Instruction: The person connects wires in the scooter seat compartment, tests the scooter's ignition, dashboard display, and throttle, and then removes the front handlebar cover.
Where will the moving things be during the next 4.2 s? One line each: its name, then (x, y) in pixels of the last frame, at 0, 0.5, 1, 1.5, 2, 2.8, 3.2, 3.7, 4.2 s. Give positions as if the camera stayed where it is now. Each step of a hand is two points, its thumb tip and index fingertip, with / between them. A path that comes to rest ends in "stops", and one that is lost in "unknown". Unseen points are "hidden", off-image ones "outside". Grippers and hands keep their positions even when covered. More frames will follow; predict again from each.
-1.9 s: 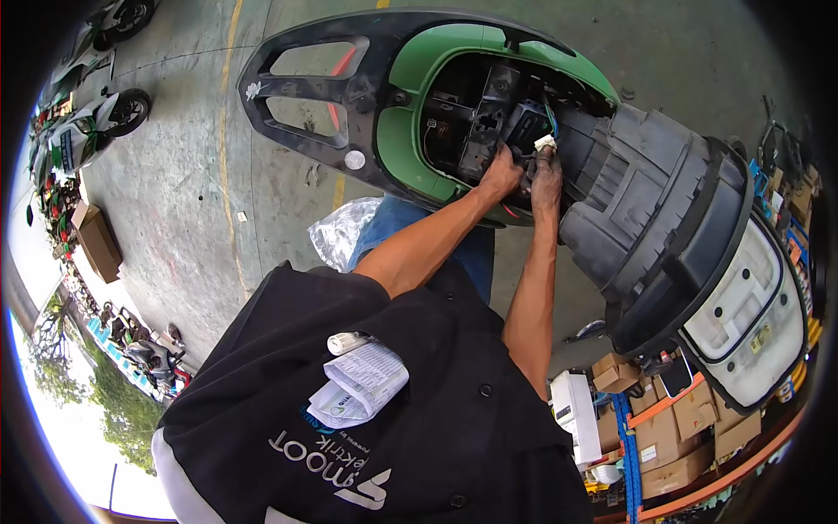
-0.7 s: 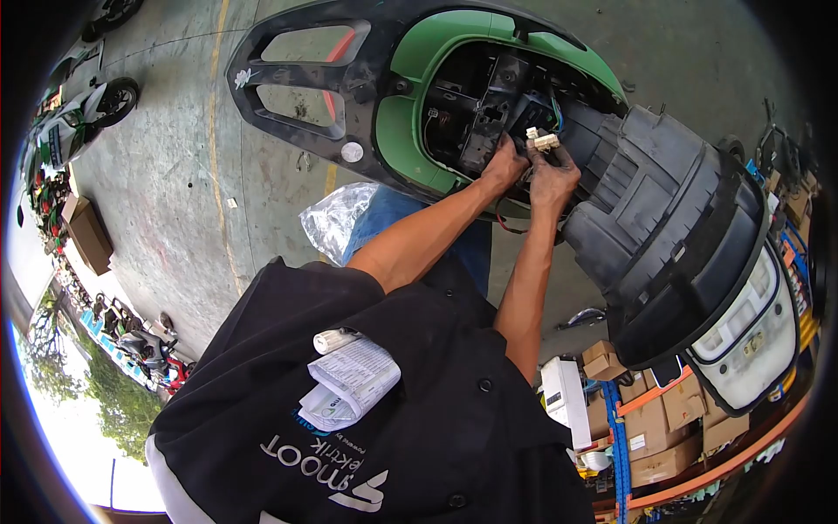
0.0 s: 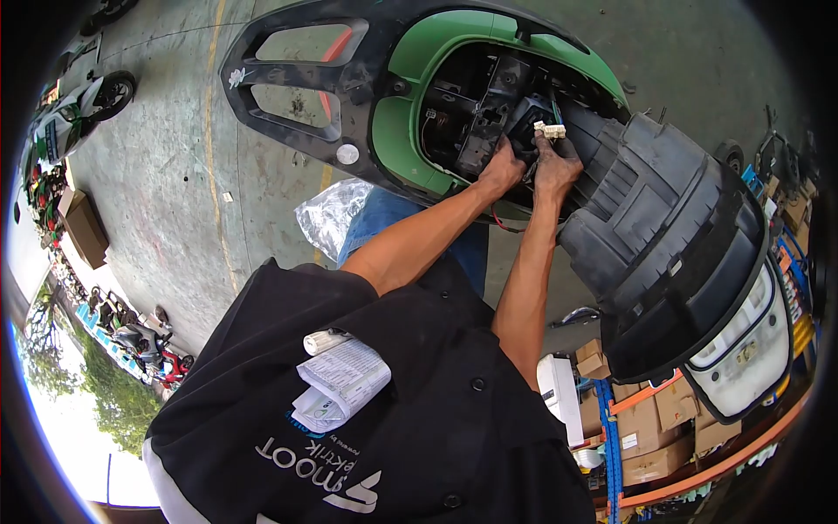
white wire connectors: (551, 131) (546, 126) (547, 126) (532, 122) (552, 129) (542, 126) (544, 133) (540, 134) (537, 133)
left hand: (525, 162)/(495, 128) (527, 164)/(497, 129) (520, 165)/(498, 129) (530, 159)/(512, 132) (529, 156)/(507, 120) (534, 155)/(511, 128) (529, 150)/(516, 131) (513, 127)/(533, 122) (532, 144)/(531, 129)
right hand: (540, 131)/(545, 128) (537, 130)/(546, 128) (537, 129)/(541, 129) (535, 144)/(545, 136) (551, 137)/(554, 134) (534, 153)/(544, 153) (531, 158)/(536, 154) (528, 157)/(534, 150) (513, 149)/(528, 158)

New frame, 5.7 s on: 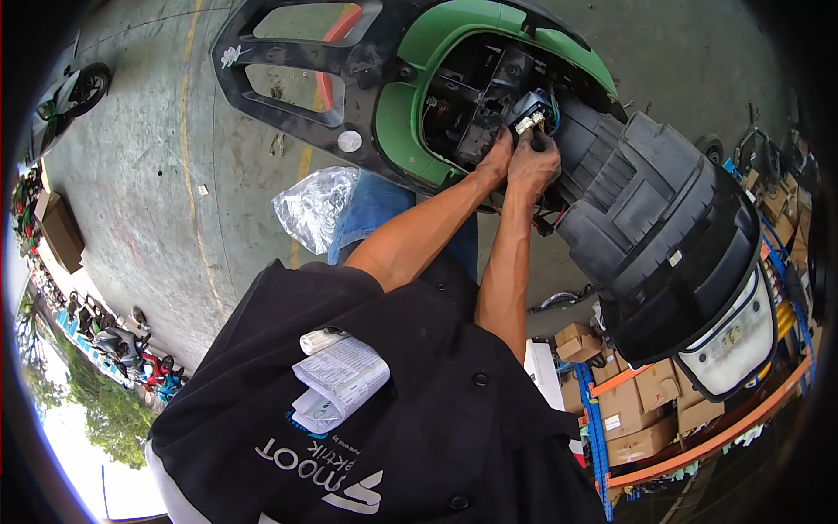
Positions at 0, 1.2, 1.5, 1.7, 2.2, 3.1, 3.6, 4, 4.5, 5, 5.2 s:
black electronic module with wires: (528, 113) (523, 112) (522, 109) (519, 109) (521, 115) (507, 113) hidden hidden hidden hidden hidden
thick black cable with plug: hidden hidden hidden hidden hidden hidden hidden hidden (505, 133) (521, 113) (522, 115)
left hand: (512, 131)/(505, 121) (514, 137)/(508, 129) (517, 135)/(506, 125) (509, 133)/(498, 121) (509, 146)/(494, 130) (554, 204)/(526, 152) (545, 181)/(509, 141) (556, 188)/(524, 140) (553, 192)/(539, 152) (542, 57)/(542, 50) (541, 66)/(547, 63)
right hand: (529, 129)/(534, 136) (525, 127)/(530, 129) (520, 125)/(524, 126) (531, 134)/(536, 131) (530, 139)/(511, 147) (503, 154)/(499, 150) (505, 140)/(503, 132) (494, 156)/(495, 145) (492, 168)/(494, 155) (496, 154)/(501, 131) (494, 152)/(504, 122)

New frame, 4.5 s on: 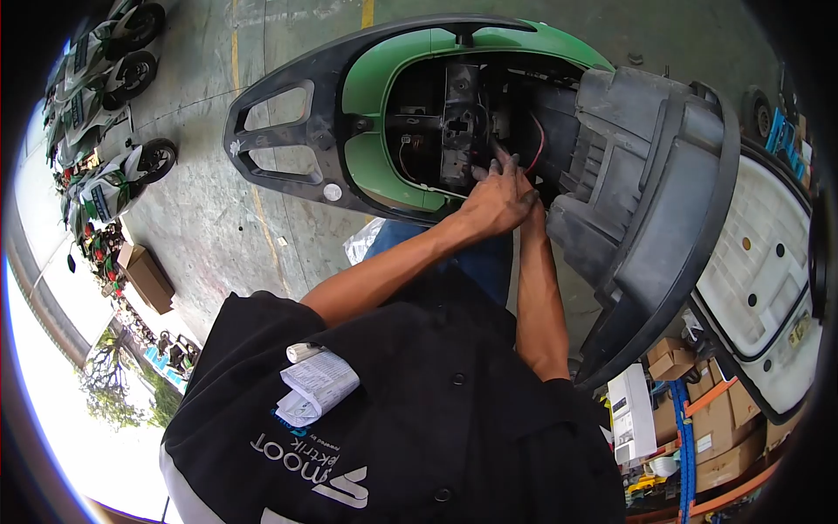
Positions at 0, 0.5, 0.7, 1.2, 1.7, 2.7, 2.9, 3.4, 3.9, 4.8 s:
thick black cable with plug: (499, 147) (480, 123) (483, 125) (478, 123) (479, 120) (495, 105) (504, 103) (489, 82) stops
left hand: (533, 193)/(512, 156) (460, 64)/(460, 56) (471, 71)/(475, 65) stops
right hand: (492, 184)/(496, 171) (479, 171)/(483, 146) (475, 169)/(480, 136) (472, 167)/(481, 123) (471, 150)/(480, 133) (508, 138)/(510, 119) (506, 121)/(517, 106) (486, 96)/(498, 63) (493, 80)/(510, 66) (494, 84)/(508, 78)

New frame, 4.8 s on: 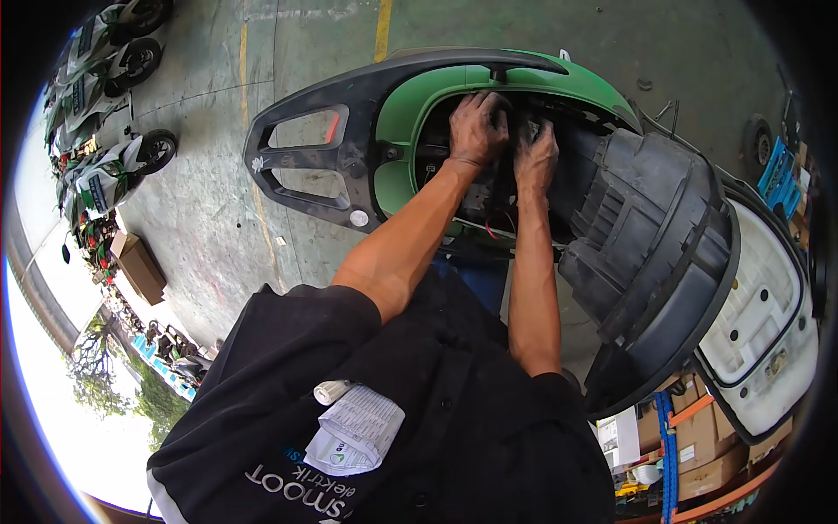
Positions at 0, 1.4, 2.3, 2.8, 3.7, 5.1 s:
thick black cable with plug: (525, 127) (515, 126) (513, 147) (504, 206) hidden hidden
gray plastic under-seat tub: (651, 255) (651, 255) (651, 255) (651, 255) (630, 233) (676, 472)
scooter seat with white underside: (753, 312) (753, 312) (753, 312) (753, 312) (753, 312) (742, 272)
left hand: (500, 112)/(505, 108) (500, 112)/(506, 110) (510, 112)/(512, 104) (523, 194)/(548, 186) (527, 205)/(532, 199) (592, 383)/(599, 375)
right hand: (523, 125)/(537, 119) (546, 169)/(547, 162) (506, 171)/(508, 160) (507, 236)/(513, 224) (548, 246)/(569, 241) (709, 434)/(720, 416)

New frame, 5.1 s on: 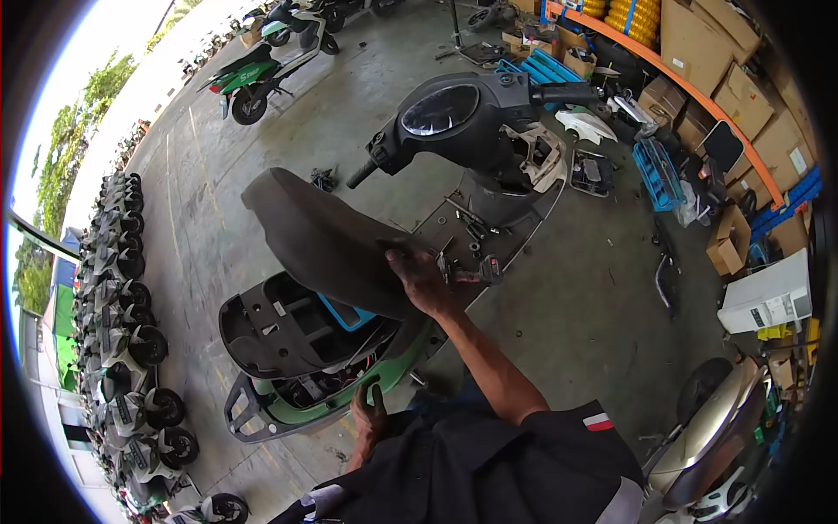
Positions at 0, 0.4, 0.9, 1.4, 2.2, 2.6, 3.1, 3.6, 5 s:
scooter seat with white underside: (334, 245) (322, 296) (345, 279) stops
left hand: (378, 389)/(374, 380) (350, 351)/(341, 339) (388, 136)/(372, 126) (381, 152)/(390, 152) (380, 166)/(390, 160) (380, 164)/(389, 161) (382, 154)/(391, 153) (387, 151)/(396, 149) (383, 153)/(390, 150)
right hand: (395, 256)/(391, 243) (468, 310)/(466, 307) (524, 306)/(522, 302) (500, 253)/(498, 253) (486, 166)/(493, 163) (487, 168)/(486, 175) (510, 248)/(508, 252) (509, 410)/(511, 413) (493, 393)/(500, 392)

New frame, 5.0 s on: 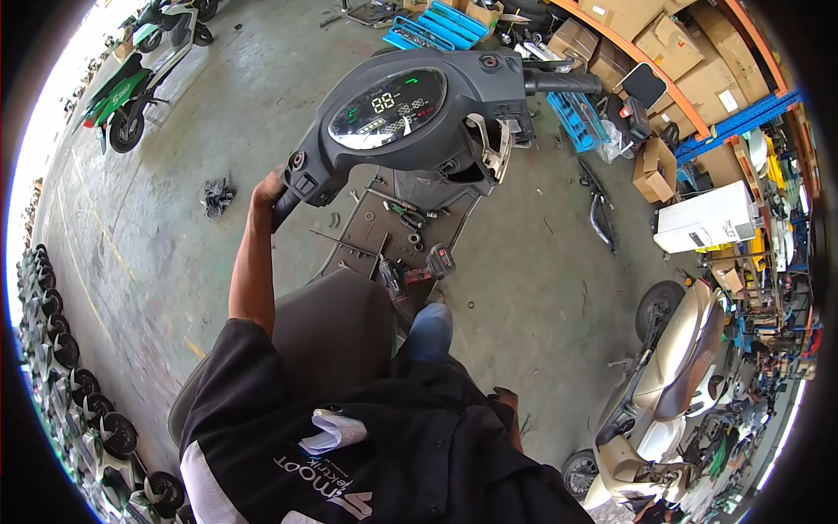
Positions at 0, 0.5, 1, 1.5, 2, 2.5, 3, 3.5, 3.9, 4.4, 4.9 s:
right hand: (490, 394)/(494, 389) (501, 354)/(506, 354) (373, 177)/(370, 156) (375, 167)/(369, 155) (522, 125)/(552, 100) (517, 122)/(533, 66) (503, 127)/(530, 64) (509, 128)/(527, 66) (511, 127)/(528, 65) (512, 129)/(527, 66) (499, 125)/(528, 63)

